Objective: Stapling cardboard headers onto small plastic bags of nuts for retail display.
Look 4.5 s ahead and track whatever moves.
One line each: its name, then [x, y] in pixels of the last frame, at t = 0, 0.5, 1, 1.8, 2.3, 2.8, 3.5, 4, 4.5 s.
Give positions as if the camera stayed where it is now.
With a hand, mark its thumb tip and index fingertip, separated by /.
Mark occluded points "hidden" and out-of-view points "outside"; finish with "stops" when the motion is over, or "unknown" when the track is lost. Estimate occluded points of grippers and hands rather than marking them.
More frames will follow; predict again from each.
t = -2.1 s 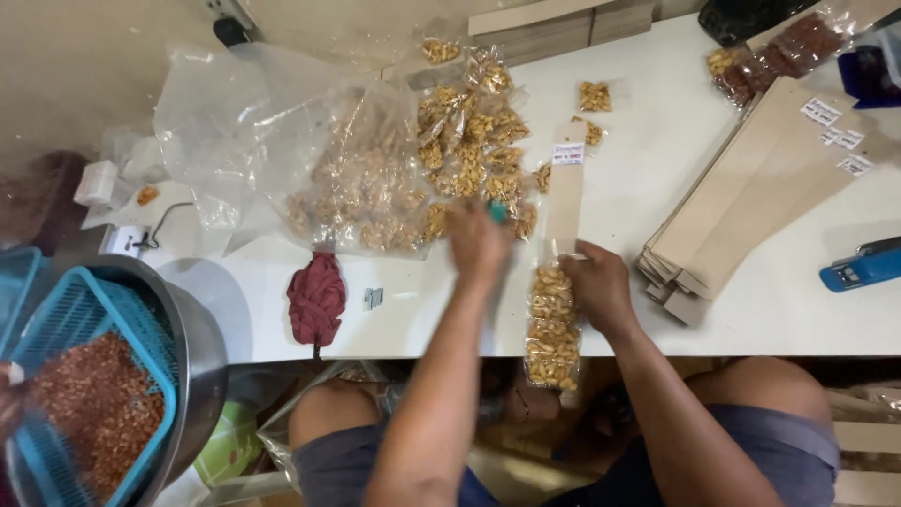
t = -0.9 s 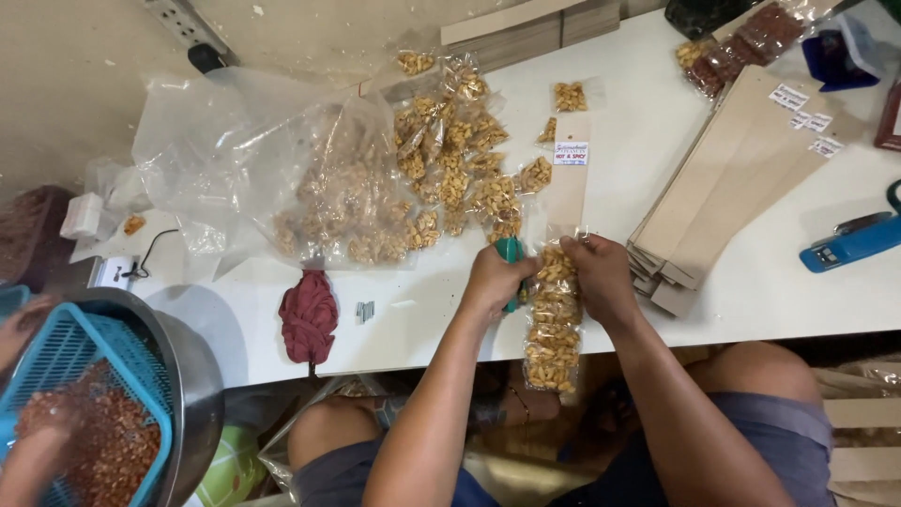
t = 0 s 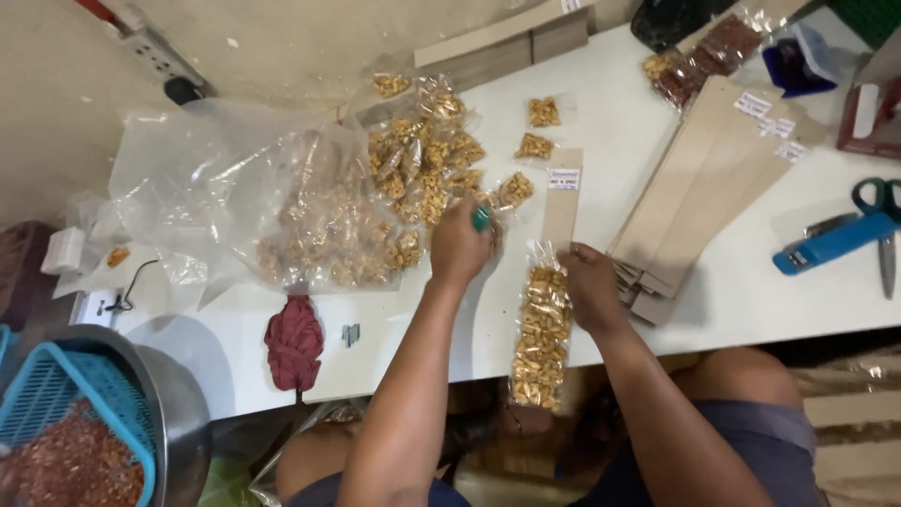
small green stapler: [481, 217] [486, 209] [496, 203] [464, 211] [529, 207] [498, 200] [541, 263] [514, 226] [547, 216]
labelled cardboard display strip: [550, 268] [552, 269] [548, 272] [534, 295] [539, 289] [537, 292] [544, 301] stops
small bag of nuts: [491, 232] [529, 216] [542, 266] [536, 283] hidden hidden hidden hidden hidden
small bag of nuts: hidden hidden [462, 213] [476, 226] [538, 264] [537, 275] hidden hidden hidden
small bag of nuts: hidden hidden hidden [482, 243] [482, 243] [482, 243] [558, 256] [553, 262] [562, 274]
left hand: [489, 233]/[480, 212] [522, 217]/[511, 215] [519, 188]/[523, 202] [475, 237]/[472, 207] [538, 234]/[535, 200] [518, 173]/[535, 188] [538, 248]/[546, 248] [545, 240]/[529, 231] [557, 232]/[548, 217]
right hand: [557, 252]/[555, 247] [600, 223]/[553, 248] [545, 242]/[545, 248] [554, 230]/[542, 246] [543, 242]/[544, 246] [551, 248]/[549, 250] [564, 222]/[560, 231] [555, 236]/[555, 236] [594, 214]/[573, 240]

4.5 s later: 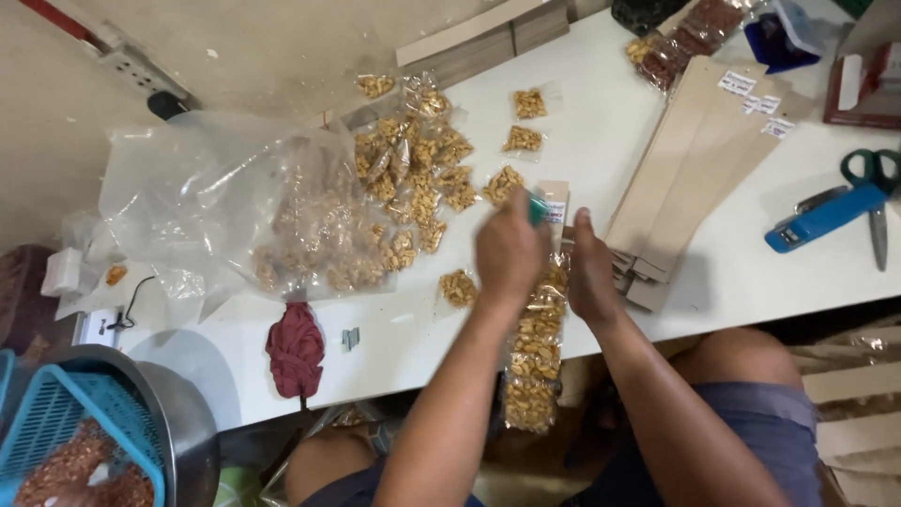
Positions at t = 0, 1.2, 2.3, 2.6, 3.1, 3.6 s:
small green stapler: [535, 210] [501, 187] [431, 405] [448, 407] [474, 416] [400, 363]
labelled cardboard display strip: [542, 299] [543, 293] outside outside outside hidden
left hand: [546, 226]/[536, 211] [522, 167]/[520, 182] [420, 366]/[434, 380] [450, 374]/[457, 384] [475, 376]/[480, 376] [413, 344]/[408, 345]
right hand: [582, 205]/[564, 232] [554, 239]/[552, 241] unknown

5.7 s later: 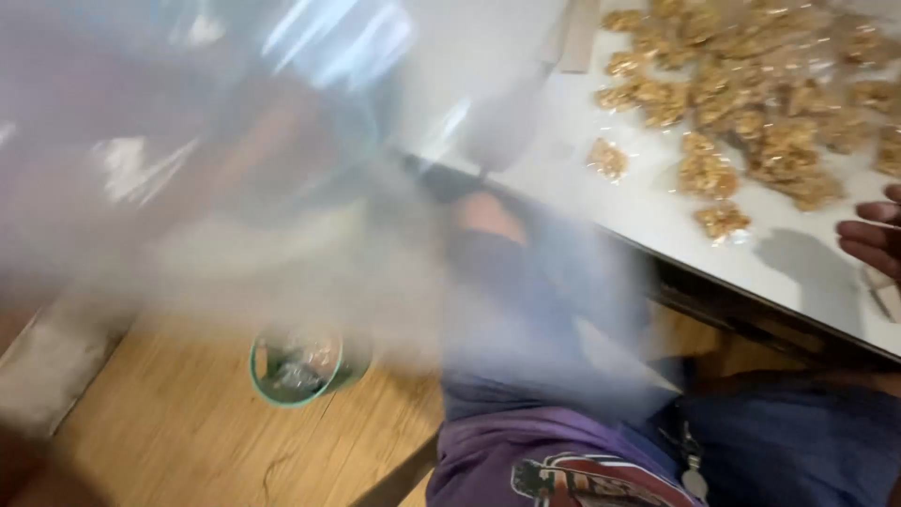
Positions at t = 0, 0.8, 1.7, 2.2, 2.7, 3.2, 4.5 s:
small green stapler: hidden hidden [724, 176] [733, 181] [698, 177] [733, 140] [714, 134]
labelled cardboard display strip: hidden outside [850, 139] [858, 98] [863, 96] [803, 84] [766, 68]
small bag of nuts: [721, 220] [721, 220] [721, 220] [732, 240] [717, 238] [701, 243] [687, 237]
right hand: [891, 199]/[887, 167] outside [786, 210]/[770, 226] [766, 219]/[802, 205] [755, 207]/[764, 204] [735, 211]/[744, 208] [720, 202]/[719, 205]

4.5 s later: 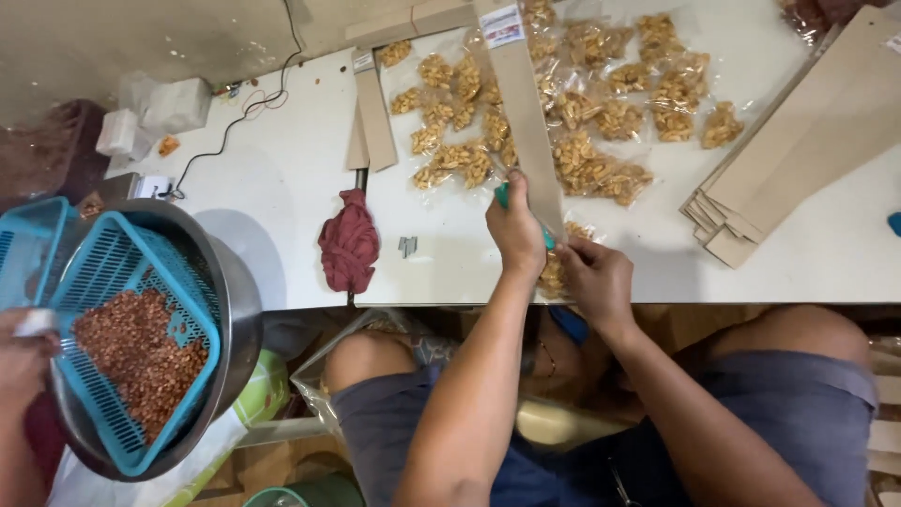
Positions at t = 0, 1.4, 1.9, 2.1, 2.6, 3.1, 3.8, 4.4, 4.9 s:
small green stapler: [507, 200] [577, 194] [574, 190] [572, 188] [565, 166] [572, 178] [539, 282] [571, 253] [595, 243]
labelled cardboard display strip: [521, 120] [672, 100] [657, 111] [668, 111] [650, 110] [631, 116] [649, 132] stops
strip of staples: hidden hidden hidden hidden hidden hidden [402, 244] [535, 261] [592, 297]
small bag of nuts: [553, 277] [601, 272] [602, 278] [602, 276] [606, 283] [605, 280] hidden hidden hidden
left hand: [522, 169]/[536, 189] [612, 214]/[594, 198] [613, 208]/[592, 193] [616, 203]/[591, 183] [600, 160]/[595, 173] [593, 145]/[580, 156] [403, 247]/[403, 244] [521, 262]/[524, 248] [585, 302]/[602, 295]
right hand: [556, 242]/[559, 241] [628, 212]/[625, 213] [622, 210]/[623, 213] [626, 214]/[626, 218] [627, 217]/[627, 221] [620, 213]/[631, 211] [525, 295]/[534, 257] [571, 235]/[574, 242] [599, 219]/[601, 237]

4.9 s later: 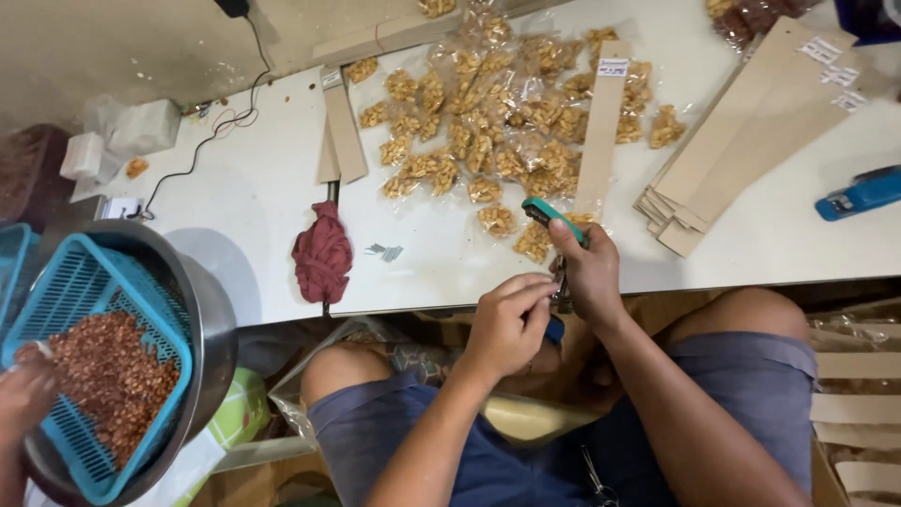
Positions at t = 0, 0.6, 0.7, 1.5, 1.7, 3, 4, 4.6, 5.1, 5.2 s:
small green stapler: [556, 239] [567, 240] [568, 239] [574, 258] [543, 278] [509, 185] [569, 174] [557, 154] [539, 166] [541, 171]
labelled cardboard display strip: [601, 138] [601, 138] [601, 138] [601, 138] [601, 138] [533, 119] [632, 111] [598, 125] [583, 162] [589, 154]
small bag of nuts: [573, 228] [573, 228] [573, 228] [573, 228] [573, 228] [561, 245] hidden hidden hidden hidden
small bag of nuts: hidden hidden hidden hidden hidden hidden [595, 221] [575, 239] hidden hidden
small bag of nuts: hidden hidden hidden hidden hidden hidden [503, 213] [503, 213] [575, 202] [576, 215]
left hand: [547, 294]/[562, 287] [563, 300]/[567, 281] [563, 299]/[569, 285] [436, 256]/[437, 248] [556, 284]/[551, 264] [529, 157]/[531, 169] [587, 200]/[576, 183] [581, 141]/[573, 153] [570, 200]/[559, 180] [568, 203]/[557, 183]
right hand: [557, 217]/[562, 234] [574, 215]/[570, 210] [573, 217]/[570, 210] [590, 222]/[563, 224] [562, 231]/[548, 238] [559, 219]/[566, 215] [609, 203]/[610, 211] [584, 218]/[588, 208] [610, 175]/[586, 190] [588, 199]/[585, 203]

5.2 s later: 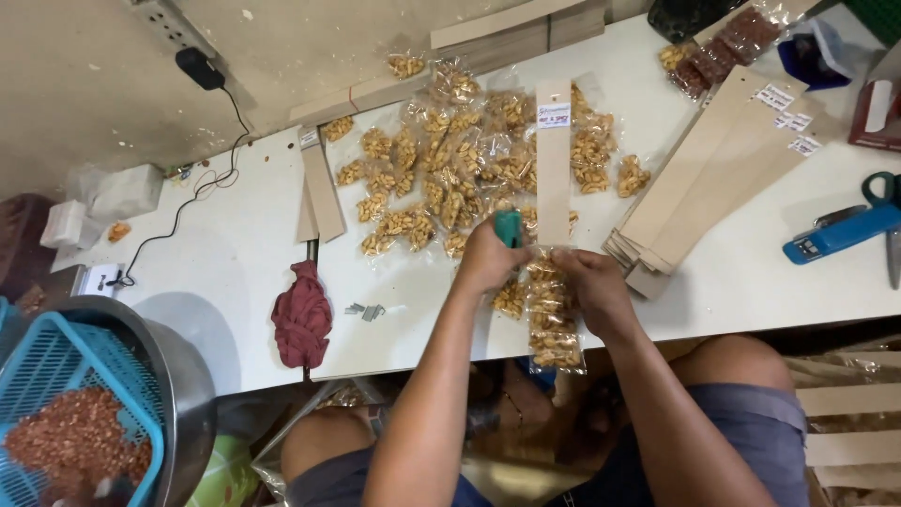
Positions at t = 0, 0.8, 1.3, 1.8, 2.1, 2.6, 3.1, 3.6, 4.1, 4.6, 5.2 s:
small green stapler: [508, 228] [500, 230] [473, 207] [512, 267] [500, 224] [503, 197] [496, 175] [507, 206] [508, 191] [548, 386] [576, 325]
labelled cardboard display strip: [553, 211] [555, 209] [542, 226] [547, 225] [546, 224] [536, 222] [541, 227] [552, 231] [544, 234] [577, 224] [578, 223]
small bag of nuts: hidden hidden hidden hidden hidden hidden [526, 215] [544, 261] [549, 277] [571, 244] [569, 246]
left hand: [537, 260]/[525, 239] [530, 232]/[523, 236] [493, 212]/[469, 200] [534, 270]/[526, 258] [529, 236]/[513, 228] [517, 173]/[533, 192] [502, 214]/[501, 181] [545, 233]/[522, 213] [530, 167]/[541, 185] [534, 395]/[550, 361] [565, 335]/[572, 308]
right hand: [556, 253]/[555, 257] [560, 254]/[560, 257] [557, 246]/[557, 242] [553, 243]/[553, 246] [554, 248]/[551, 250] [551, 247]/[548, 252] [575, 209]/[547, 230] [554, 243]/[554, 247] [552, 247]/[551, 248] [581, 225]/[591, 216] [579, 230]/[587, 220]

